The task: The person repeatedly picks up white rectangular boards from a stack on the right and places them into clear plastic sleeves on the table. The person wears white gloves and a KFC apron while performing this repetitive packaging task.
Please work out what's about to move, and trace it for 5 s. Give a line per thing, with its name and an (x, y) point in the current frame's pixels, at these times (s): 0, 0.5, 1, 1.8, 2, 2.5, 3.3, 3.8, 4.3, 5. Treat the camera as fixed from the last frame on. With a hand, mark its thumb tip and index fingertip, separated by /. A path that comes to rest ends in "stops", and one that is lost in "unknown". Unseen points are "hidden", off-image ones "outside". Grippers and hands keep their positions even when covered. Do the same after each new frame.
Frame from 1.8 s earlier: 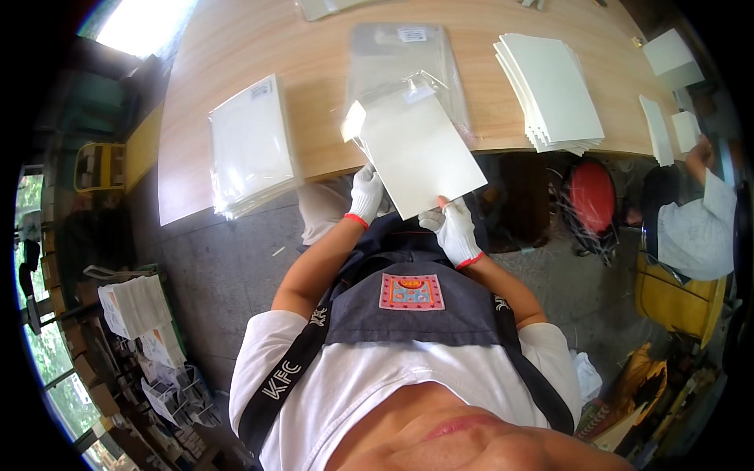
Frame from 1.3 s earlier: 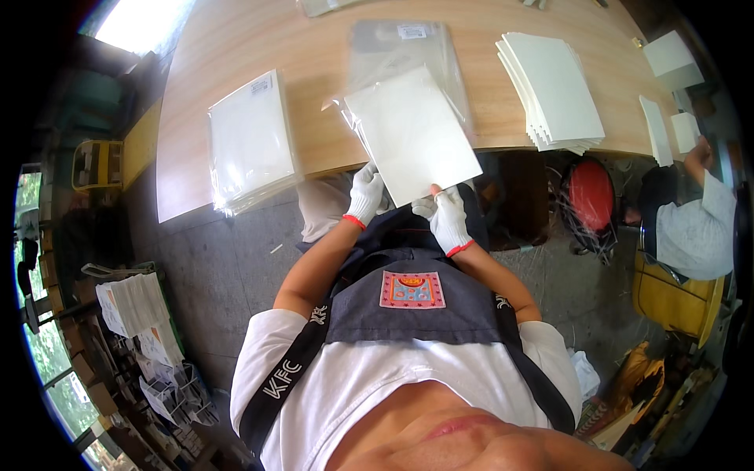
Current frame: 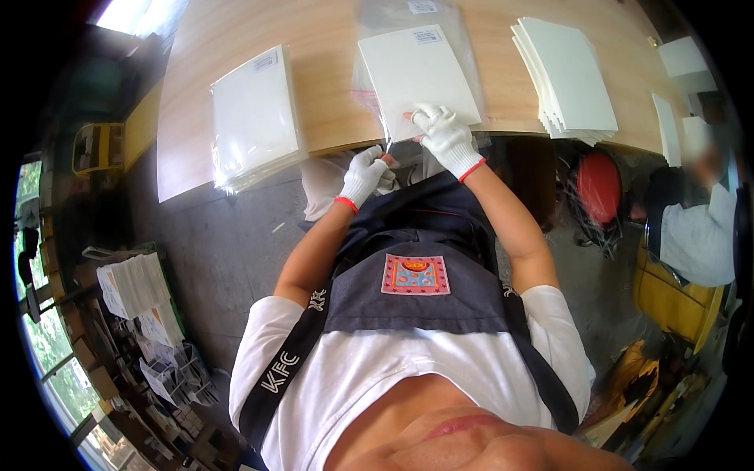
white rectangular board: (418, 80) (413, 82) (413, 92) (397, 107) (398, 107) (342, 93) (254, 116) stops
clear plastic sleeve: (418, 85) (414, 86) (413, 96) (397, 107) (398, 107) (342, 93) (254, 116) stops
white rectangular board: (569, 73) (569, 73) (569, 73) (569, 73) (569, 73) (569, 73) (569, 73) (569, 72) (487, 110) (451, 155)
clear plastic sleeve: hidden hidden hidden hidden hidden hidden (417, 59) (418, 58) (406, 44) (415, 54)
left hand: (387, 157)/(391, 163) (382, 158)/(388, 164) (364, 172)/(370, 171) (359, 159)/(360, 162) (354, 153)/(357, 150) (309, 153)/(298, 138) (246, 162)/(226, 149) (399, 112)/(402, 92) (377, 104)/(381, 87) (371, 103)/(376, 88)
right hand: (419, 135)/(410, 116) (397, 162)/(401, 157) (520, 199)/(514, 201) (451, 143)/(458, 148) (459, 136)/(461, 145) (415, 135)/(411, 127) (557, 127)/(551, 131) (606, 116)/(592, 115) (558, 141)/(540, 127) (514, 167)/(497, 154)

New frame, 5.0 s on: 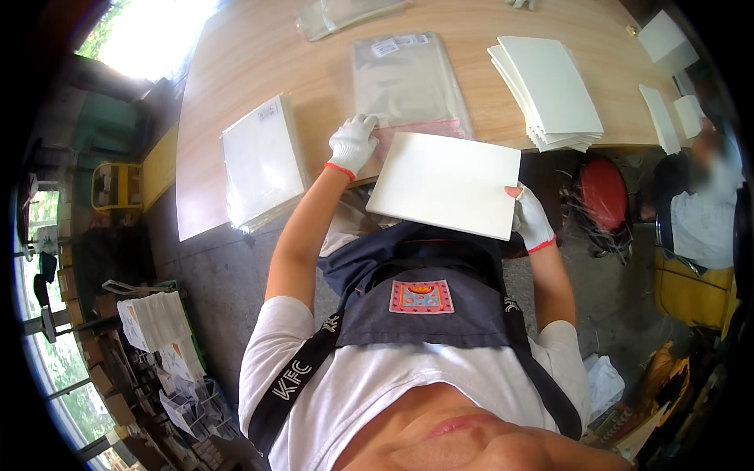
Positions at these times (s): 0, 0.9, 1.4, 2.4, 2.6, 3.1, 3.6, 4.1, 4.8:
white rectangular board: (448, 184) (429, 147) (419, 119) (410, 129) (406, 131) (402, 138) (405, 138) (261, 158) (263, 162)
clear plastic sleeve: (405, 91) (392, 111) (419, 124) (412, 135) (407, 136) (402, 138) (405, 138) (261, 158) (263, 162)
left hand: (370, 141)/(374, 127) (380, 153)/(384, 146) (404, 191)/(409, 194) (374, 204)/(376, 206) (365, 201)/(366, 189) (375, 199)/(375, 196) (368, 184)/(375, 188) (231, 219)/(229, 203) (362, 207)/(369, 197)
right hand: (508, 187)/(492, 177) (474, 175)/(468, 166) (451, 179)/(441, 173) (534, 202)/(531, 206) (513, 215)/(515, 204) (454, 178)/(460, 175) (465, 165)/(462, 173) (310, 180)/(320, 184) (577, 139)/(564, 140)

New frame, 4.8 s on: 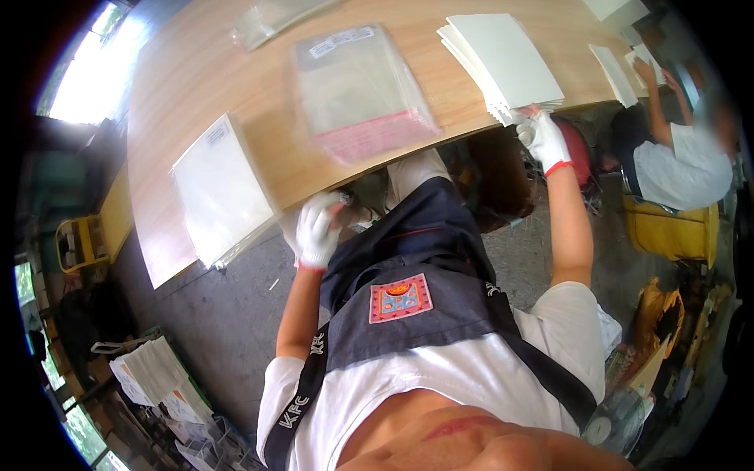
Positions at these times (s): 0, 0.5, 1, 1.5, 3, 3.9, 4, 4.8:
white rectangular board: (508, 60) (513, 48) (410, 159) (402, 141) (350, 120) (350, 130) (350, 130) (351, 144)
clear plastic sleeve: (362, 94) (362, 87) (355, 79) (345, 94) (354, 124) (353, 135) (353, 135) (351, 144)
left hand: (332, 215)/(338, 203) (350, 139)/(347, 120) (318, 141)/(324, 124) (331, 153)/(327, 134) (351, 198)/(356, 200) (332, 215)/(330, 207) (329, 215)/(326, 203) (319, 203)/(322, 204)
right hand: (536, 107)/(523, 109) (547, 81)/(538, 79) (470, 162)/(453, 156) (446, 170)/(439, 167) (369, 172)/(358, 156) (486, 180)/(489, 174) (482, 183)/(485, 175) (432, 144)/(427, 161)

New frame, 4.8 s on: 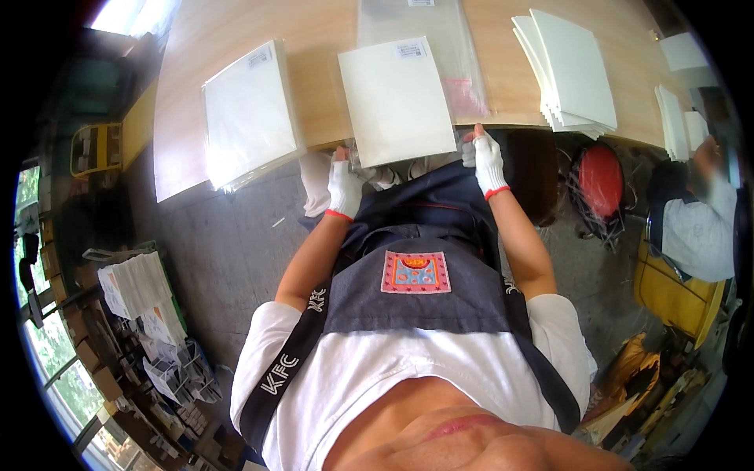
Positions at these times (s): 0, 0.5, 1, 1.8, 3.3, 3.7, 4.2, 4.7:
white rectangular board: (396, 101) (261, 98) (250, 112) stops
clear plastic sleeve: (396, 101) (261, 98) (250, 112) stops
white rectangular board: (575, 68) (575, 68) (575, 68) (591, 66) (443, 101) (432, 78) (429, 78) (426, 86)
clear plastic sleeve: hidden (414, 52) (414, 52) (426, 51) (413, 74) (432, 84) (429, 82) (427, 92)
left hand: (348, 150)/(350, 153) (213, 167)/(216, 150) (251, 205)/(252, 196) (403, 84)/(407, 67) (408, 139)/(421, 134) (411, 150)/(416, 155) (389, 153)/(397, 155) (376, 160)/(377, 156)
right hand: (478, 126)/(468, 141) (333, 118)/(328, 116) (466, 99)/(454, 101) (613, 108)/(605, 102) (477, 144)/(472, 136) (455, 143)/(443, 135) (402, 157)/(408, 152) (532, 201)/(536, 201)

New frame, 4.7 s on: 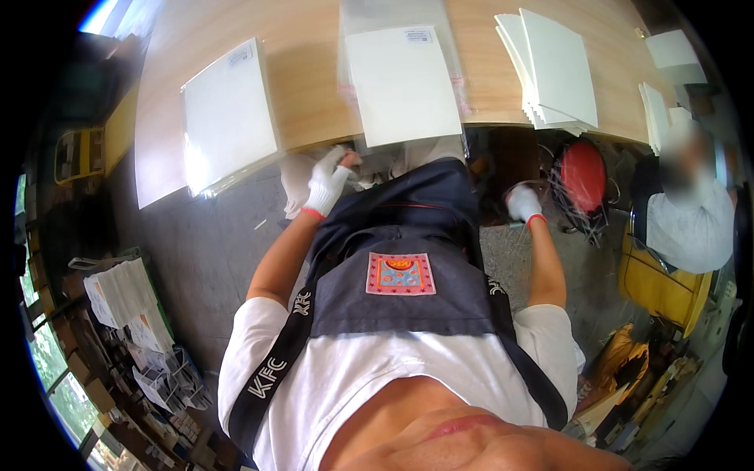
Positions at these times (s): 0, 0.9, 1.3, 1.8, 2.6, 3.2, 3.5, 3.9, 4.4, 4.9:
white rectangular board: (403, 86) (392, 97) (321, 88) (228, 114) stops
clear plastic sleeve: (404, 92) (392, 97) (321, 88) (228, 114) stops
white rectangular board: (560, 66) (560, 66) (560, 66) (560, 66) (559, 55) (435, 137) (446, 113) (432, 105) (416, 78) (415, 78)
clear plastic sleeve: hidden hidden hidden (397, 52) (399, 49) (395, 44) (396, 48) (393, 60) (416, 83) (415, 83)
left hand: (354, 161)/(355, 158) (343, 145)/(344, 143) (271, 159)/(272, 148) (192, 196)/(180, 184) (383, 92)/(382, 75) (365, 75)/(372, 68) (361, 79)/(376, 70) (379, 100)/(381, 88) (397, 154)/(401, 159) (368, 156)/(379, 155)
right hand: (512, 196)/(516, 196) (462, 126)/(459, 138) (396, 128)/(390, 121) (332, 110)/(324, 117) (584, 93)/(578, 89) (498, 151)/(486, 142) (493, 149)/(487, 142) (485, 139)/(478, 133) (440, 145)/(428, 137) (386, 159)/(393, 154)

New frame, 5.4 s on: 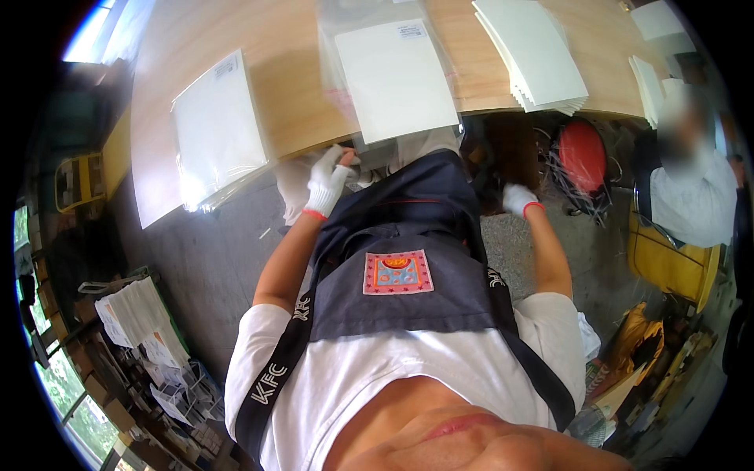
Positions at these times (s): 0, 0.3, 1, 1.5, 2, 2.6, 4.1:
white rectangular board: (396, 80) (394, 76) (382, 102) (379, 101) (380, 98) (209, 133) (206, 135)
clear plastic sleeve: (397, 86) (395, 81) (382, 102) (379, 101) (380, 98) (209, 133) (206, 135)
white rectangular board: (535, 49) (535, 49) (535, 49) (535, 49) (535, 49) (535, 49) (478, 71)
left hand: (353, 157)/(353, 155) (365, 157)/(371, 149) (344, 161)/(343, 161) (345, 157)/(342, 162) (351, 150)/(349, 149) (197, 203)/(187, 185) (353, 92)/(354, 84)
right hand: (505, 193)/(507, 191) (462, 135)/(464, 128) (442, 148)/(447, 146) (437, 133)/(442, 136) (447, 122)/(443, 130) (248, 139)/(267, 144) (543, 112)/(530, 97)

